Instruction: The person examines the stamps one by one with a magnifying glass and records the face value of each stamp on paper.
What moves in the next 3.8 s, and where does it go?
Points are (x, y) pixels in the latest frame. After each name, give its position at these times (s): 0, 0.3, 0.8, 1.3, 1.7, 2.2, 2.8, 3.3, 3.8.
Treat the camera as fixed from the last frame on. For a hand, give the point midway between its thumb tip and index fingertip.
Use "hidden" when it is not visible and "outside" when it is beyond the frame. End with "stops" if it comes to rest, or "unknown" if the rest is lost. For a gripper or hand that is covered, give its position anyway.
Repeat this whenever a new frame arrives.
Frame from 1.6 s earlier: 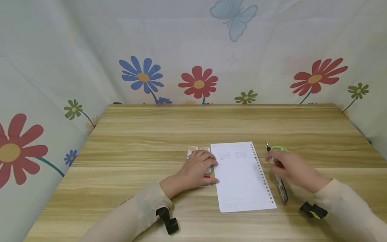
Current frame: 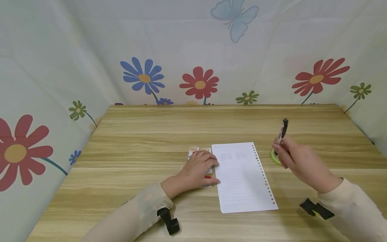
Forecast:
black and clear pen: (282, 133) (287, 142) (277, 149) (264, 155) (253, 158) (250, 159) stops
right hand: (268, 149) (265, 152) (252, 151) (232, 159) (222, 164) (220, 161) (222, 161) (222, 162) (223, 165)

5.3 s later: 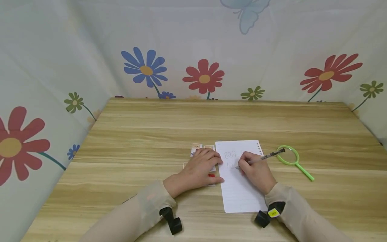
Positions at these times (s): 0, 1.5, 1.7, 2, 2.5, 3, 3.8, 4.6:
black and clear pen: (261, 159) (271, 162) (271, 162) (269, 163) (269, 163) (272, 162) (272, 162) (275, 156)
right hand: (234, 162) (240, 158) (241, 158) (241, 159) (240, 161) (244, 159) (243, 159) (249, 159)

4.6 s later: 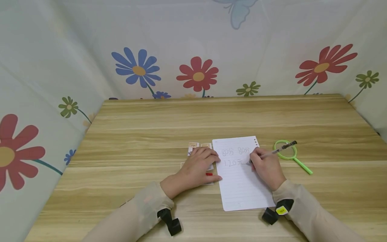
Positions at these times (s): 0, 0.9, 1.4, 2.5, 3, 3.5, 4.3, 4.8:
black and clear pen: (272, 153) (274, 154) (272, 158) (266, 160) (272, 159) (280, 158) (287, 171) (283, 176)
left hand: (215, 169) (215, 168) (215, 169) (216, 169) (214, 163) (208, 155) (197, 148) (191, 147)
right hand: (246, 157) (244, 147) (249, 148) (266, 144) (271, 141) (273, 140) (274, 147) (269, 154)

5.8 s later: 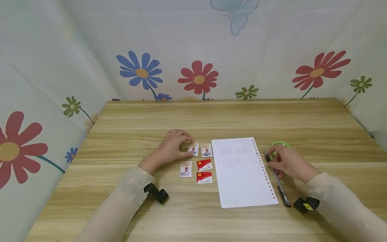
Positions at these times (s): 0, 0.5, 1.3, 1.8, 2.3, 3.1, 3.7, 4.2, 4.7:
green magnifying glass: (284, 153) (284, 153) (284, 153) (284, 153) (288, 156) (282, 143) (249, 135) (218, 139) (202, 148)
right hand: (262, 159) (261, 158) (278, 151) (286, 158) (288, 164) (284, 154) (253, 145) (224, 146) (210, 152)

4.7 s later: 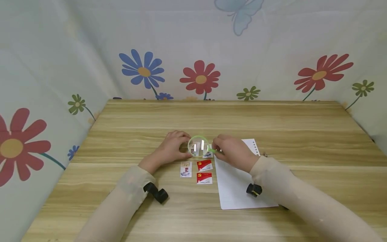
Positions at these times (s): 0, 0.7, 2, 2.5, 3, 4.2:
green magnifying glass: (204, 148) (199, 150) (231, 140) (252, 141) (272, 150) (287, 162)
left hand: (188, 148) (188, 148) (198, 149) (207, 160) (212, 169) unknown
right hand: (211, 152) (207, 154) (237, 149) (255, 152) (274, 161) (289, 171)

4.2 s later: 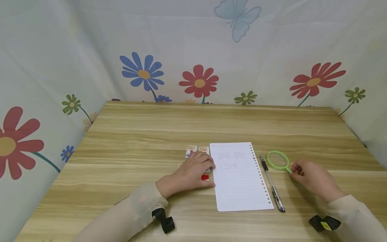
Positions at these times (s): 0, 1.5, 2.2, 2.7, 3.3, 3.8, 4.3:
black and clear pen: (272, 184) (272, 184) (272, 183) (273, 183) (270, 169) (262, 166) (262, 153)
right hand: (285, 173) (264, 169) (257, 169) (257, 167) (263, 158) (262, 159) (259, 157)

